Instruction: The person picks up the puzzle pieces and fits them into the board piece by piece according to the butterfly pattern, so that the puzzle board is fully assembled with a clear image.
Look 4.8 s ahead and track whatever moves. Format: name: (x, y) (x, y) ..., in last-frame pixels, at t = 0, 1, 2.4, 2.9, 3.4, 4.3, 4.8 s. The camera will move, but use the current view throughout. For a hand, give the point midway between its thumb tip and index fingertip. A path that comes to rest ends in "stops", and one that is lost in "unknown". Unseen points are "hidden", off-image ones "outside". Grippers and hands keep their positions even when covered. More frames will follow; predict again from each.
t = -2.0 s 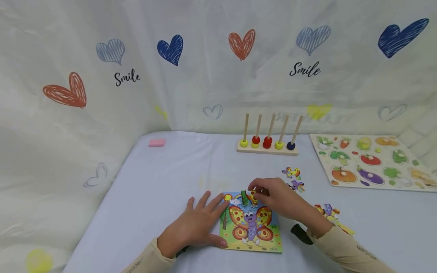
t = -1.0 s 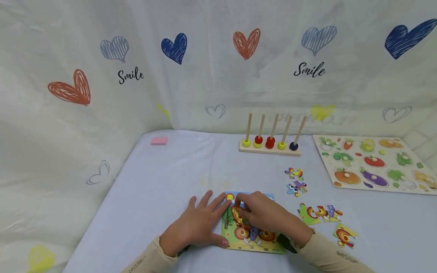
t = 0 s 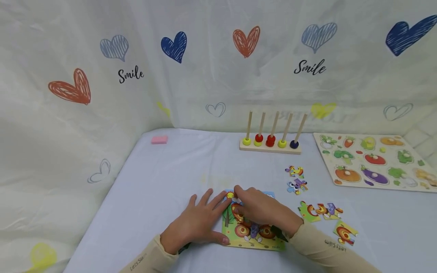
right hand: (239, 207) (242, 215) (240, 216) (239, 217) (243, 216) (261, 204) (279, 191)

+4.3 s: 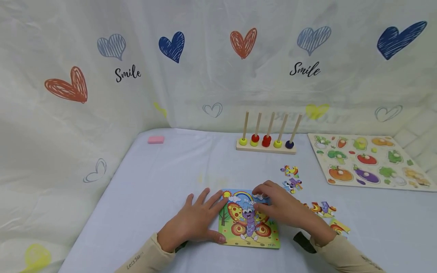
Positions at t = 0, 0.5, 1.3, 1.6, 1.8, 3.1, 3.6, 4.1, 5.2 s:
butterfly face puzzle piece: (292, 185) (292, 185) (292, 185) (292, 185) (292, 184) (295, 183) (296, 180) (288, 183) (255, 205)
right hand: (258, 203) (275, 190) (297, 185) (298, 186) (299, 186) (305, 185) (305, 182) (295, 184) (262, 199)

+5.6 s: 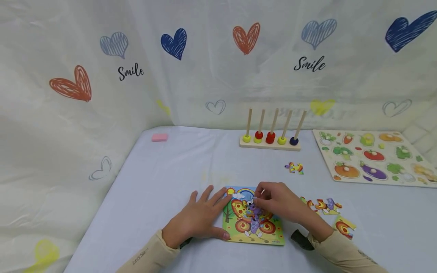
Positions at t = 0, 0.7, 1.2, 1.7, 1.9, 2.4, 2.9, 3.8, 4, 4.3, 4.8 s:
right hand: (260, 202) (260, 207) (258, 209) (260, 208) (259, 207) (268, 194) (288, 177) (298, 166) stops

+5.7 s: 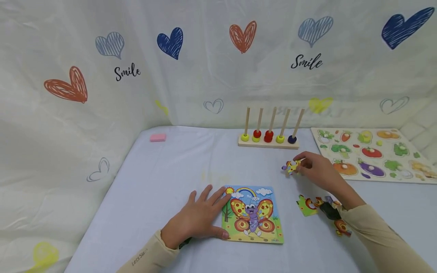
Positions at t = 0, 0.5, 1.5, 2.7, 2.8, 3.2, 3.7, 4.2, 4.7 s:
yellow spotted wing puzzle piece: (292, 167) (285, 177) (269, 206) (265, 208) stops
right hand: (301, 165) (294, 177) (277, 203) (270, 207) (270, 207) (271, 208) (291, 196) (312, 194) (312, 201)

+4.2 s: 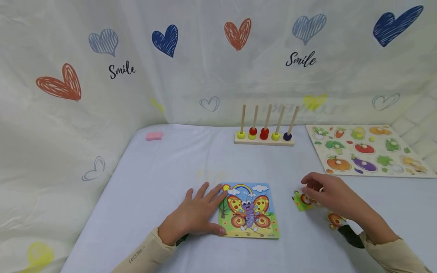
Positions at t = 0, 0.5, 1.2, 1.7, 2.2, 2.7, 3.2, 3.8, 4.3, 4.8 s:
green grass and wing puzzle piece: (302, 200) (302, 200) (302, 199) (301, 200) (300, 199) (296, 201) (277, 200) (256, 205) (237, 216) (232, 219)
right hand: (307, 190) (307, 196) (306, 200) (304, 203) (304, 202) (298, 196) (280, 194) (257, 200) (242, 208) (237, 212)

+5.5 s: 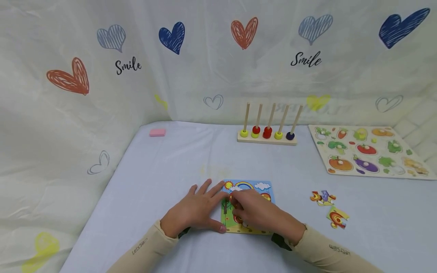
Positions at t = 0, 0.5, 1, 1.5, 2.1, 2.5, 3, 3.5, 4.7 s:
purple butterfly body puzzle piece: (324, 197) (324, 197) (324, 197) (324, 197) (324, 197) (323, 196) (323, 196) (324, 196) (287, 201)
right hand: (238, 210) (241, 212) (242, 222) (270, 204) (317, 196) (320, 202) (321, 203) (321, 199) (292, 201)

